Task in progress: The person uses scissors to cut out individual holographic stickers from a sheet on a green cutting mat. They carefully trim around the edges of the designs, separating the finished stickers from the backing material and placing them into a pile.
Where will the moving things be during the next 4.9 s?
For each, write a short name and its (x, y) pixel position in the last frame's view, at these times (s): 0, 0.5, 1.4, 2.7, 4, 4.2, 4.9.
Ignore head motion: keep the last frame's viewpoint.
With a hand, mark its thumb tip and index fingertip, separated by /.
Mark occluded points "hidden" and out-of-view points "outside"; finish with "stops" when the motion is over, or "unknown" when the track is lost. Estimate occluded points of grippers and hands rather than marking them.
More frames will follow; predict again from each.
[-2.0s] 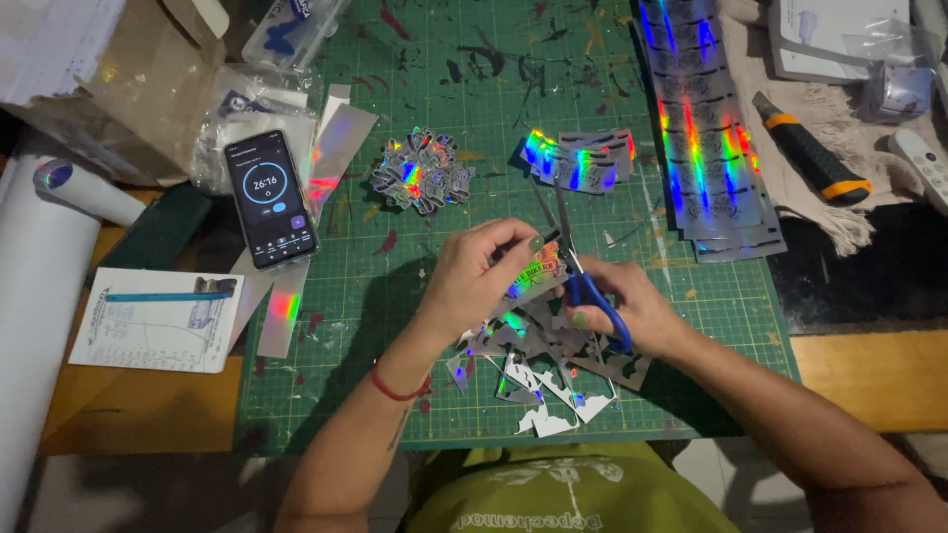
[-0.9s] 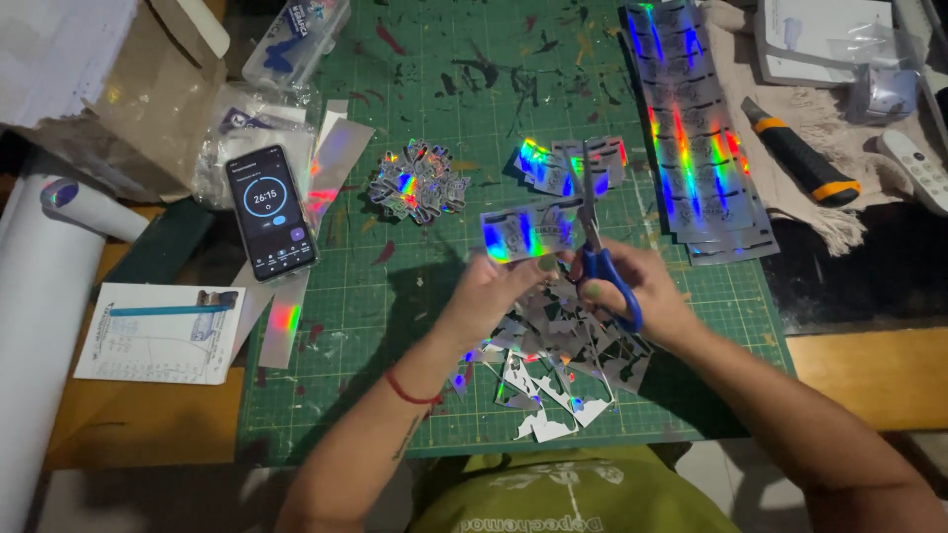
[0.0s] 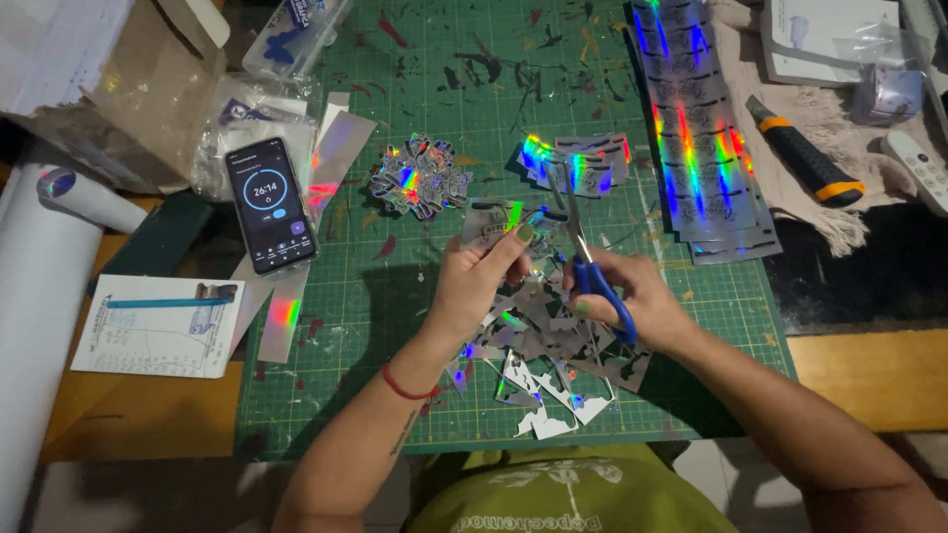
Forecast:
blue-handled scissors: (585, 262) (582, 265) (573, 271) stops
holographic sticker sheet piece: (508, 222) (501, 211) (502, 205) (494, 194) (493, 195) (492, 195) (501, 204)
left hand: (532, 231)/(532, 274) (519, 224)/(513, 272) (518, 223)/(507, 272) (509, 224)/(497, 267) (509, 227)/(499, 266) (510, 227)/(498, 267) (524, 231)/(508, 278)
right hand: (571, 308)/(566, 290) (569, 310)/(571, 300) (563, 322)/(562, 312) stops

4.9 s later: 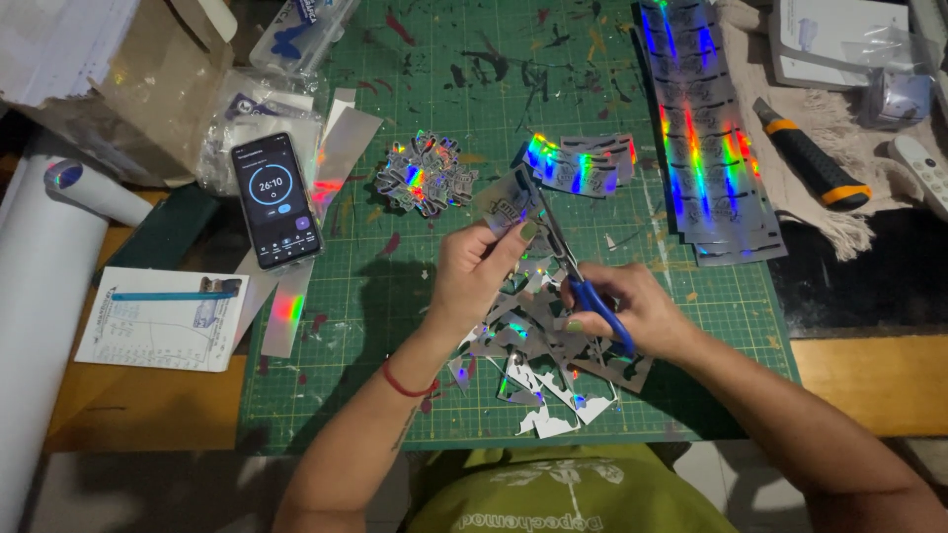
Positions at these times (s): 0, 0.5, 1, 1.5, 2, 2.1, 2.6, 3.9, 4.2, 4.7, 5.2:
holographic sticker sheet piece: (508, 203) (518, 209) (527, 210) (525, 200) (523, 206) (524, 206) (523, 205) (528, 222) (526, 220) (530, 227) (531, 226)
left hand: (530, 230)/(513, 277) (534, 238)/(513, 281) (537, 235)/(517, 275) (528, 230)/(519, 268) (531, 231)/(517, 272) (529, 230)/(516, 272) (536, 234)/(516, 274) (542, 243)/(521, 281) (540, 241)/(520, 279) (537, 248)/(518, 277) (539, 252)/(517, 279)
right hand: (567, 325)/(572, 313) (565, 327)/(570, 311) (562, 324)/(566, 309) (569, 321)/(567, 309) (567, 321)/(567, 308) (569, 320)/(567, 309) (570, 320)/(568, 308) (572, 337)/(565, 318) (575, 338)/(570, 318) (572, 346)/(573, 326) (572, 351)/(572, 328)

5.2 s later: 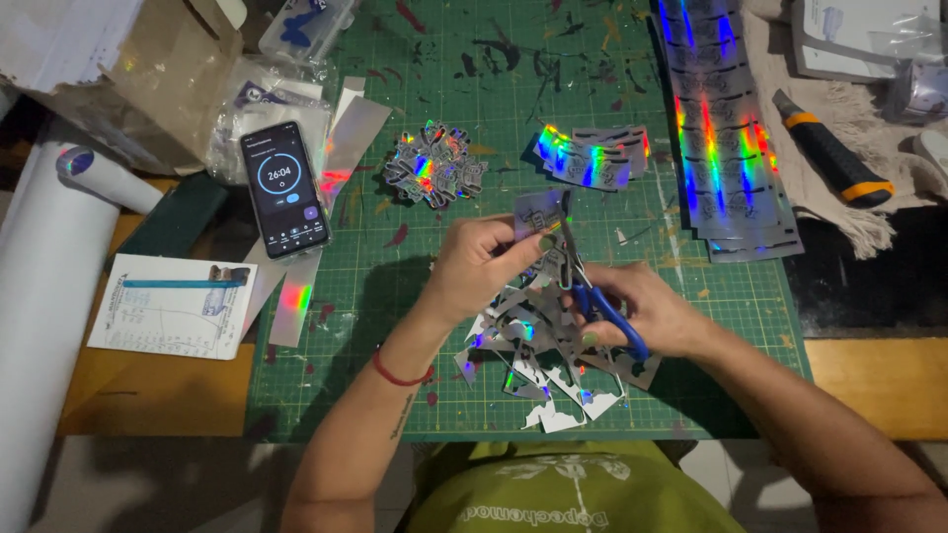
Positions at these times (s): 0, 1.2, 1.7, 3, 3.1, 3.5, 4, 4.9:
holographic sticker sheet piece: (539, 216) (544, 222) (543, 213) (537, 186) (537, 184) (558, 202) (558, 197) (571, 209)
left hand: (546, 242)/(524, 270) (557, 241)/(544, 279) (556, 248)/(546, 257) (537, 225)/(531, 244) (536, 227)/(526, 249) (548, 244)/(533, 266) (550, 237)/(534, 266) (548, 230)/(535, 268)
right hand: (578, 343)/(578, 320) (577, 333)/(569, 308) (574, 325)/(574, 304) (568, 315)/(571, 305) (570, 316)/(569, 305) (570, 313)/(569, 301) (574, 313)/(576, 302) (563, 322)/(555, 305)

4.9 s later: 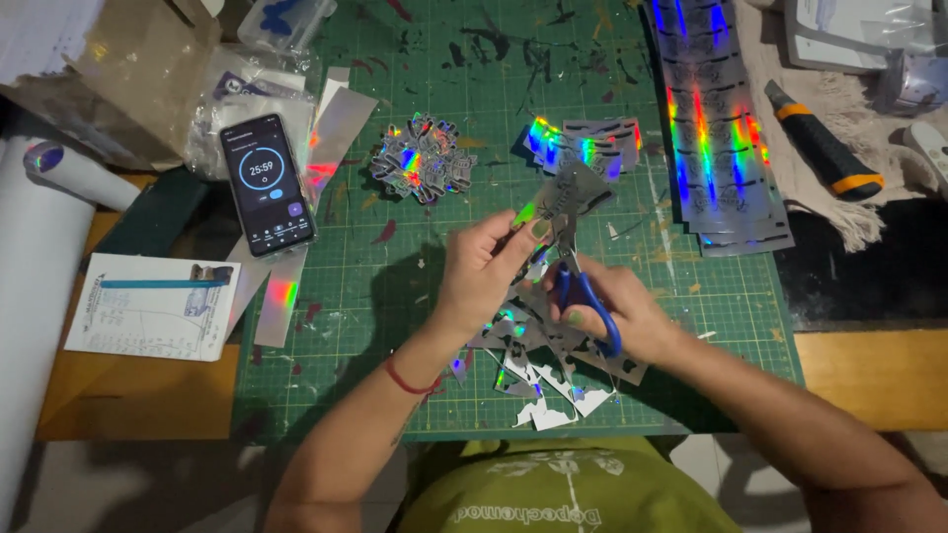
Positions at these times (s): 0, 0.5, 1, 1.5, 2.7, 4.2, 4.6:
holographic sticker sheet piece: (563, 201) (563, 198) (561, 196) (567, 201) (574, 225) (581, 209) (581, 207)
left hand: (539, 224)/(526, 262) (536, 222)/(526, 255) (541, 227)/(540, 242) (528, 222)/(524, 251) (533, 225)/(524, 248) (548, 243)/(533, 269) (567, 246)/(551, 278)
right hand: (555, 316)/(547, 299) (558, 321)/(555, 304) (566, 315)/(563, 301) (561, 312)/(563, 297) (563, 329)/(566, 310) (575, 328)/(555, 305) (568, 332)/(552, 299)

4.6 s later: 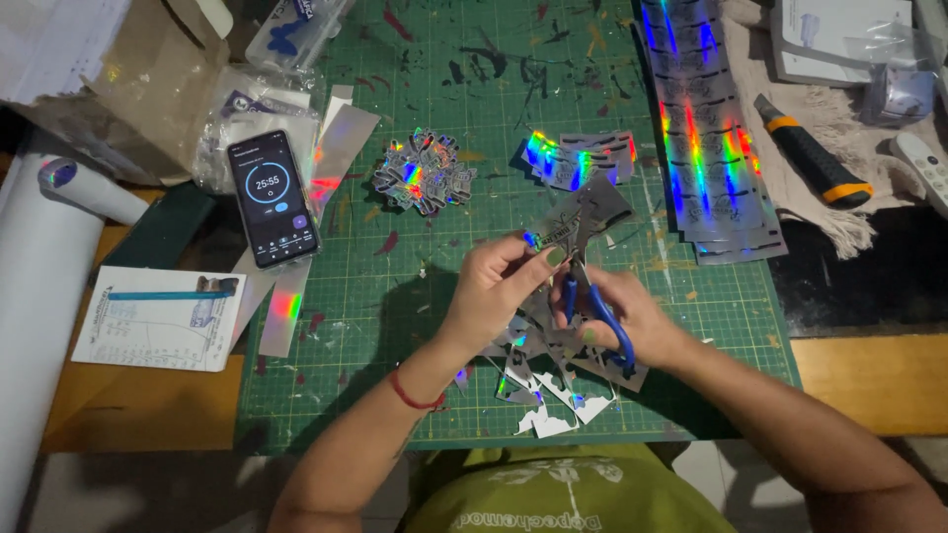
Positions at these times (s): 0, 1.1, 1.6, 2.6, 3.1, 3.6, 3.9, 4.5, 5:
holographic sticker sheet piece: (578, 218) (572, 212) (549, 232) (560, 251) (561, 247) (567, 252) (578, 258) (579, 259) (587, 254)
left hand: (565, 256)/(550, 287) (556, 268)/(540, 279) (545, 255)/(535, 276) (572, 260)/(563, 283) (558, 271)/(544, 287) (546, 242)/(543, 256) (560, 252)/(559, 263) (563, 254)/(555, 275) (574, 261)/(564, 288)
right hand: (567, 340)/(551, 308) (574, 325)/(570, 307) (590, 324)/(591, 317) (570, 337)/(577, 334) (576, 334)/(582, 321) (581, 329)/(587, 321) (577, 329)/(569, 328) (587, 330)/(577, 333) (569, 331)/(570, 328)

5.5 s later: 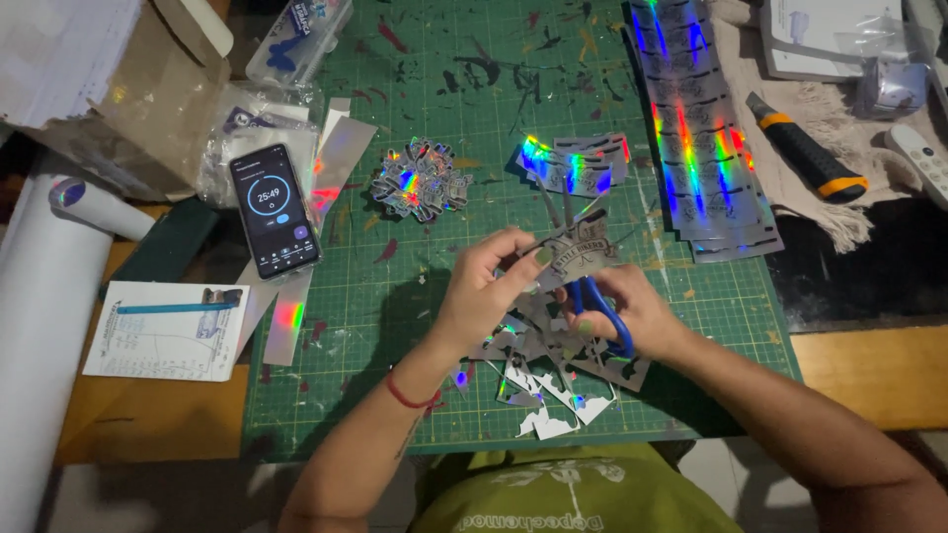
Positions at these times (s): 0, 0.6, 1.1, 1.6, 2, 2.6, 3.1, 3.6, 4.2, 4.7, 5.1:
blue-handled scissors: (579, 271) (575, 271) (577, 258) (583, 221) (598, 226) (600, 232) (598, 240) (583, 253) (563, 276) stops
holographic sticker sheet piece: (570, 252) (562, 252) (563, 234) (577, 192) (591, 199) (593, 203) (594, 212) (575, 229) (534, 251) (544, 257) (543, 257)
left hand: (549, 251)/(544, 269) (531, 243)/(536, 256) (506, 231)/(498, 209) (692, 339)/(708, 325) (739, 372)/(754, 356) (765, 436)/(775, 415) (597, 351)/(604, 340) (552, 231)/(544, 262) (520, 230)/(514, 259) (528, 239)/(531, 251) (526, 237)/(528, 246)
right hand: (567, 325)/(571, 323) (563, 324)/(571, 322) (567, 307)/(570, 301) (580, 263)/(565, 266) (591, 271)/(579, 271) (594, 276)/(579, 279) (583, 294)/(582, 289) (566, 306)/(569, 288) (550, 325)/(555, 307) (542, 331)/(560, 321) (549, 326)/(557, 317)

